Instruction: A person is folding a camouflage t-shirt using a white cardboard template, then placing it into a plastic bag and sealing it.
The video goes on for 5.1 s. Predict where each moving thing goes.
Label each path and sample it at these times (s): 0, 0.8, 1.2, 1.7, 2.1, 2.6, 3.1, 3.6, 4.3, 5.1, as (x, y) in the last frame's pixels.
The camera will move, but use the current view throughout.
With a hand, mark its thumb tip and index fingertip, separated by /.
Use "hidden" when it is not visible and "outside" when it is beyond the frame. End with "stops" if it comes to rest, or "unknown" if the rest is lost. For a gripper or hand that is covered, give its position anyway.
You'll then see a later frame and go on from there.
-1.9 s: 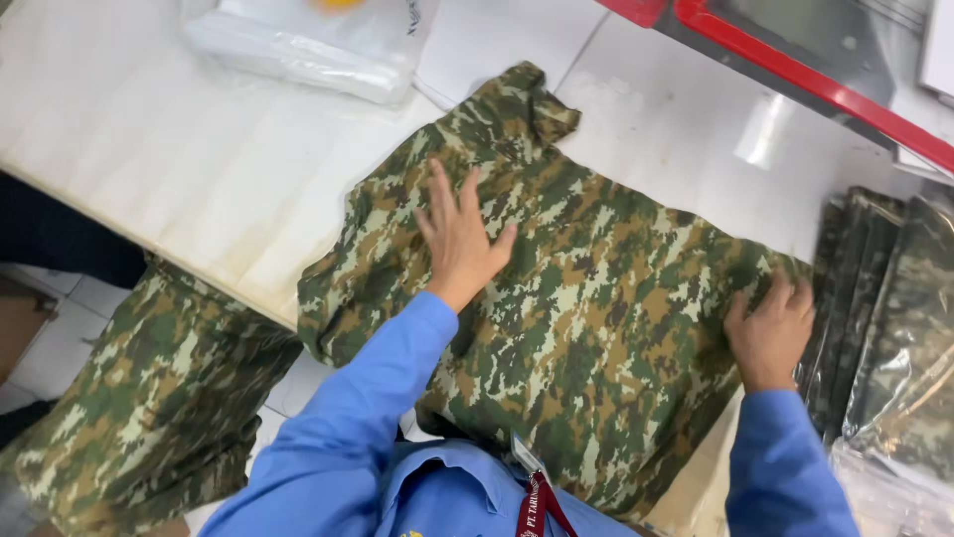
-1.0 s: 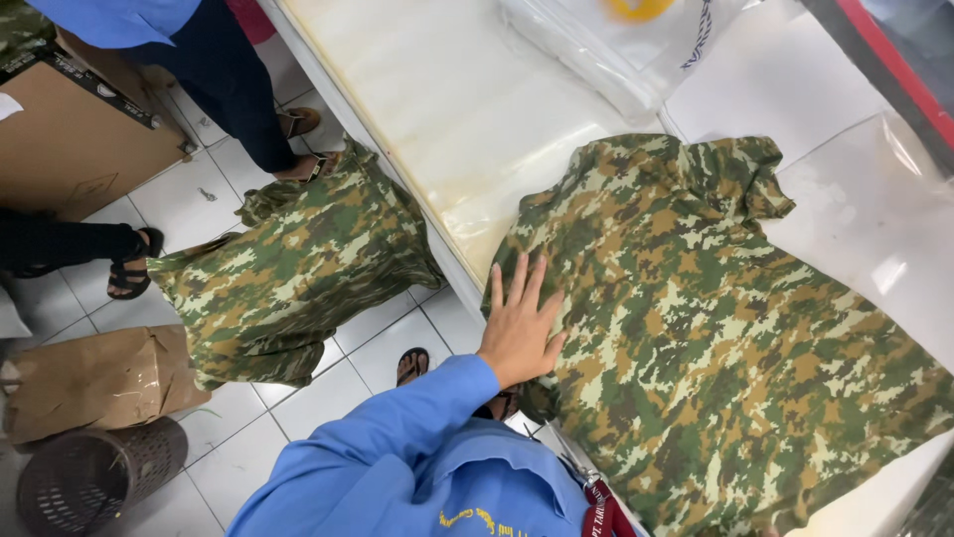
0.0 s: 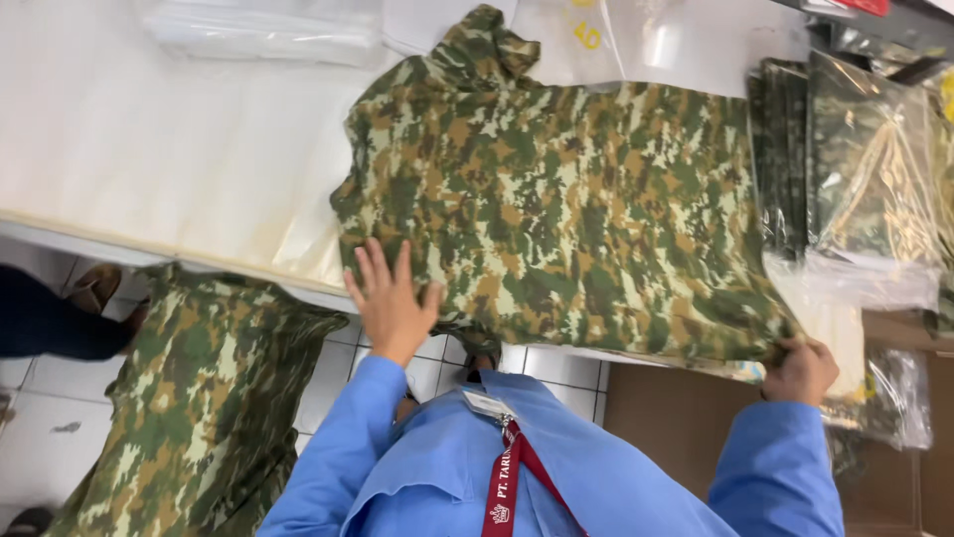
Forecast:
camouflage t-shirt: (559, 216) (554, 210) (580, 189) stops
white cardboard template: hidden hidden outside outside outside outside outside outside (552, 223) (471, 215)
left hand: (436, 290)/(403, 253) (442, 158)/(422, 132) (459, 118)/(417, 86) (457, 114)/(413, 80) (457, 112)/(412, 78) (459, 111)/(414, 79) (459, 114)/(413, 81) (519, 153)/(498, 134) (503, 256)/(493, 249) (346, 323)/(330, 306)
right hand: (774, 357)/(790, 340) (681, 250)/(690, 234) (639, 189)/(658, 156) outside outside outside outside outside (664, 250)/(682, 219) (567, 206)/(573, 192)

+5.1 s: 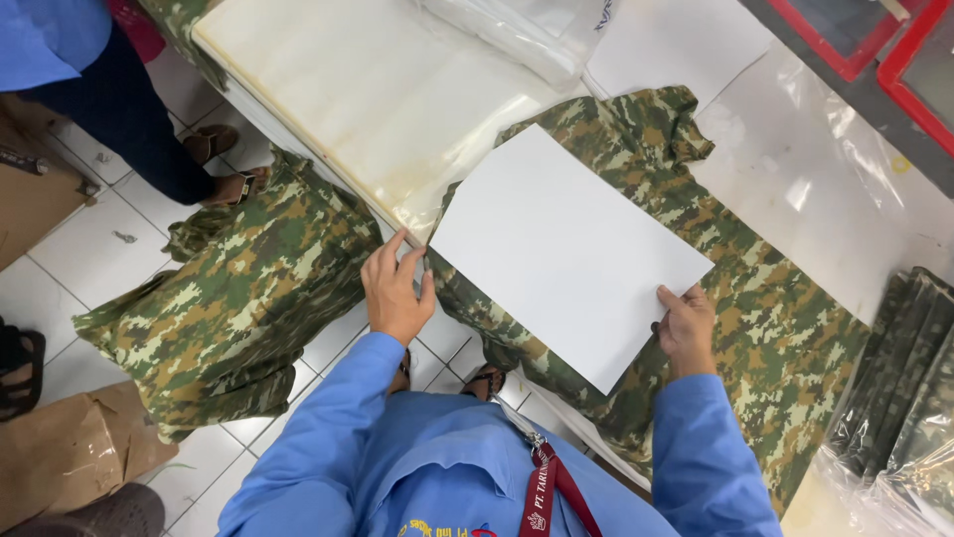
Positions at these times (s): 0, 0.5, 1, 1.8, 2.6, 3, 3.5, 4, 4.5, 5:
camouflage t-shirt: (701, 291) (701, 291) (701, 291) (701, 291) (681, 291) (699, 290) (724, 299) (670, 327) (671, 325) (659, 320)
white cardboard template: (566, 254) (566, 252) (566, 249) (566, 250) (555, 246) (559, 248) (515, 284) stops
left hand: (425, 281)/(423, 259) (427, 280)/(424, 257) (516, 248)/(521, 235) (561, 213)/(561, 191) (576, 205)/(555, 156) (574, 202)/(560, 159) (548, 202)/(564, 168) (541, 195)/(552, 206) (540, 191)/(553, 204) (525, 190)/(542, 197)
right hand: (661, 296)/(674, 287) (660, 293)/(674, 285) (656, 290)/(669, 280) (653, 285)/(666, 277) (676, 124)/(717, 106) (678, 126)/(680, 131) (578, 284)/(576, 276) (836, 326)/(841, 306) (835, 461)/(836, 444) (799, 367)/(830, 350)

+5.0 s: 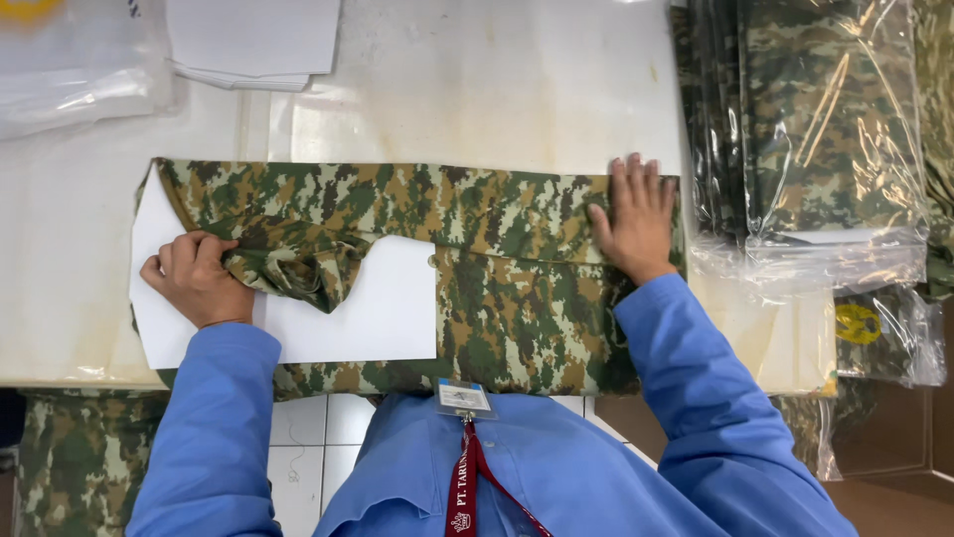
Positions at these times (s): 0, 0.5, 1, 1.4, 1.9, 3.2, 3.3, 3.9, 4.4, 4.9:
camouflage t-shirt: (447, 268) (453, 275) (438, 252) (436, 273) (436, 284) (413, 289) (391, 292) (366, 256) (344, 247) (367, 242)
left hand: (207, 263)/(229, 257) (228, 249)/(234, 260) (220, 266)/(230, 262) (240, 272)/(228, 263) (170, 353)/(79, 336) (301, 316)/(300, 303) (260, 319)/(260, 305) (238, 297)/(189, 223) (210, 278)/(164, 219) (194, 262)/(154, 232)
right hand: (600, 211)/(622, 168) (595, 210)/(624, 167) (285, 326)/(282, 294) (296, 348)/(300, 328) (612, 369)/(670, 370) (673, 269)/(672, 256) (628, 227)/(626, 211) (298, 216)/(297, 197) (253, 249)/(239, 233) (238, 266)/(236, 259)

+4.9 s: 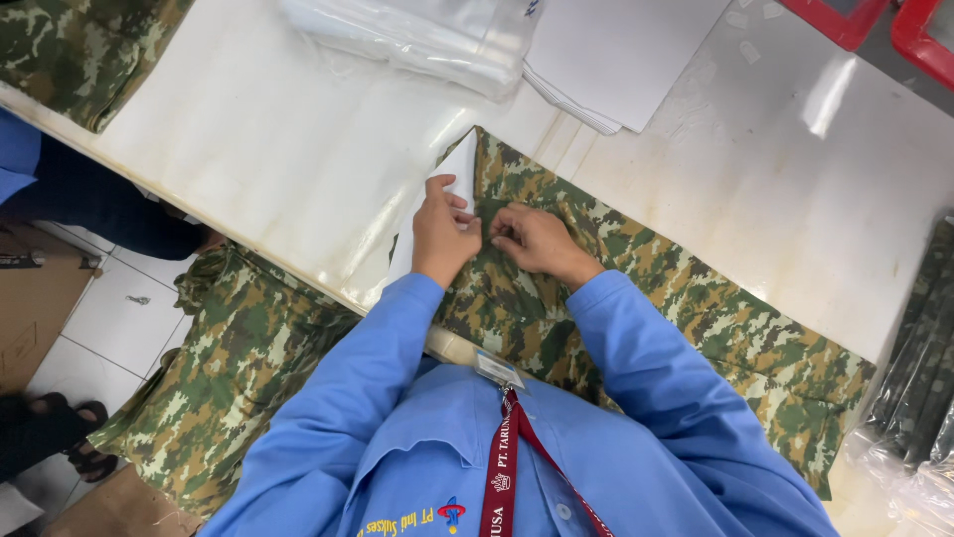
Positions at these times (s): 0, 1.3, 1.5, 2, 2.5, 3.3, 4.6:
camouflage t-shirt: (626, 291) (637, 325) (645, 302) (626, 291) (597, 313) (596, 310) (631, 341)
small clear plastic clip: hidden hidden hidden (720, 123) (482, 231) (478, 231) hidden
left hand: (470, 230)/(452, 188) (472, 251)/(465, 224) (472, 252)/(460, 220) (473, 247)/(428, 186) (473, 251)/(423, 191) (472, 250)/(430, 191) (550, 264)/(542, 227)
right hand: (497, 249)/(498, 242) (618, 181)/(620, 172) (739, 145)/(745, 147) (714, 130)/(719, 127) (489, 227)/(485, 225) (479, 225)/(467, 228) (822, 435)/(840, 425)

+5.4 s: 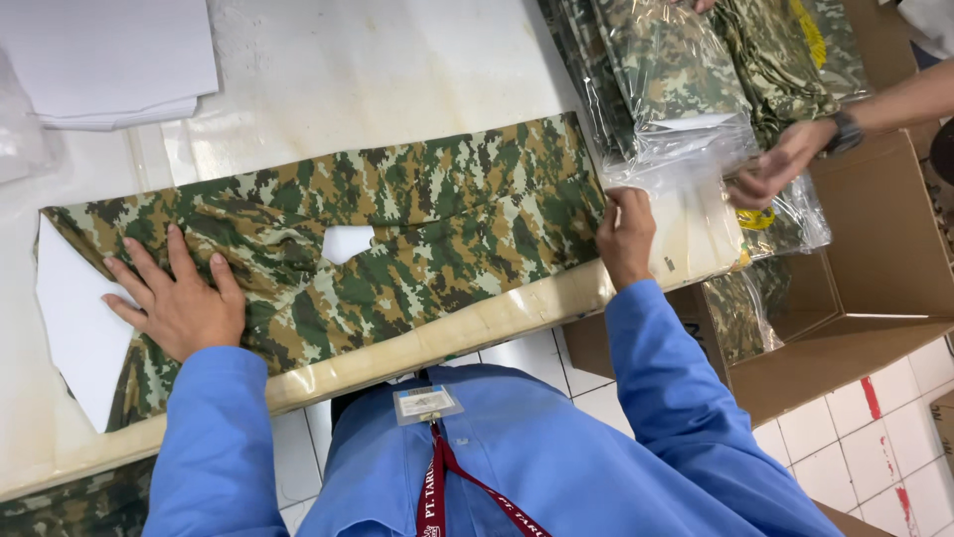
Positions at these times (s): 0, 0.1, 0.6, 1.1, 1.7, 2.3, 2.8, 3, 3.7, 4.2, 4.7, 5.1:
camouflage t-shirt: (350, 268) (343, 269) (333, 259) (334, 241) (372, 236) (293, 278) (275, 264) (248, 271) (374, 182) stops
white cardboard template: (81, 321) (81, 321) (81, 321) (81, 321) (81, 321) (81, 321) (81, 321) (22, 319) (361, 313) (385, 319) stops
left hand: (216, 264)/(172, 238) (221, 264)/(173, 238) (251, 256)/(185, 242) (374, 263)/(371, 234) (374, 255)/(372, 235) (213, 373)/(159, 334) (221, 364)/(186, 339) (161, 397)/(144, 394) (366, 368)/(372, 362) (292, 310)/(259, 292) (303, 319)/(277, 301) (303, 322)/(283, 304)
right hand: (611, 213)/(606, 204) (571, 198)/(574, 179) (554, 196)/(578, 164) (562, 188)/(579, 178) (548, 141)/(539, 92) (86, 303)/(46, 235) (52, 297)/(18, 282) (233, 225)/(212, 204) (383, 168)/(351, 151) (468, 268)/(476, 276) (484, 268)/(481, 278) (472, 284)/(484, 288)

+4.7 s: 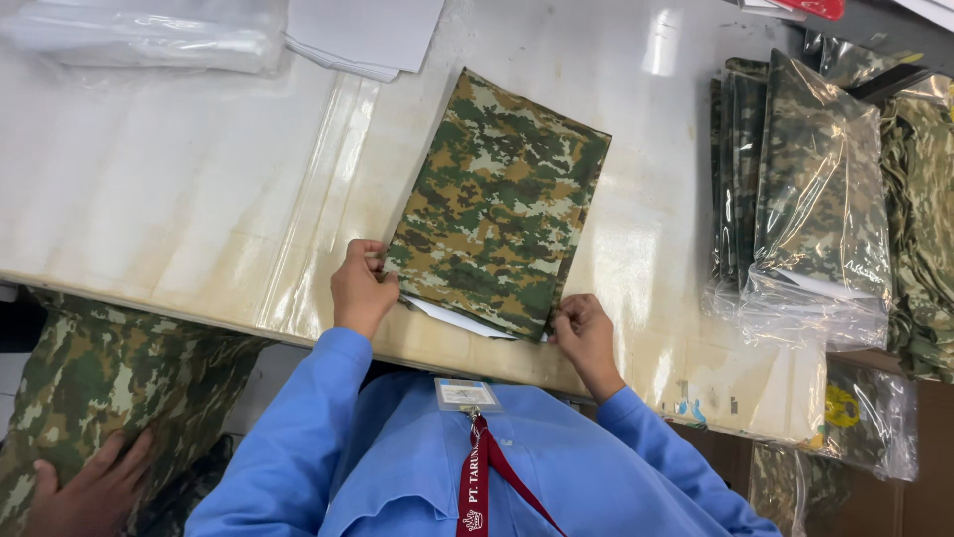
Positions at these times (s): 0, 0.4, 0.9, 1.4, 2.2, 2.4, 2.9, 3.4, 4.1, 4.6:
camouflage t-shirt: (499, 206) (496, 209) (503, 218) (518, 210) stops
white cardboard template: (455, 319) (453, 320) (474, 338) hidden hidden hidden hidden hidden hidden (506, 348)
clear plastic bag with yellow emblem: (157, 27) (157, 27) (157, 27) (157, 27) outside outside outside (93, 11) (224, 207) (525, 194)
left hand: (394, 285)/(382, 260) (394, 288)/(385, 265) (409, 313)/(408, 289) (395, 322)/(401, 317) (114, 31)/(77, 8) (135, 44)/(123, 37) (106, 4)/outside (116, 162)/(50, 144) (266, 276)/(250, 259) (461, 296)/(456, 265)
right hand: (566, 321)/(558, 328) (546, 330)/(554, 339) (556, 312)/(568, 303) (321, 211)/(326, 192) (318, 169)/(326, 127) (319, 171)/(327, 128) (320, 171)/(329, 128) (323, 172)/(334, 134) (354, 241)/(342, 229) (600, 264)/(596, 253)

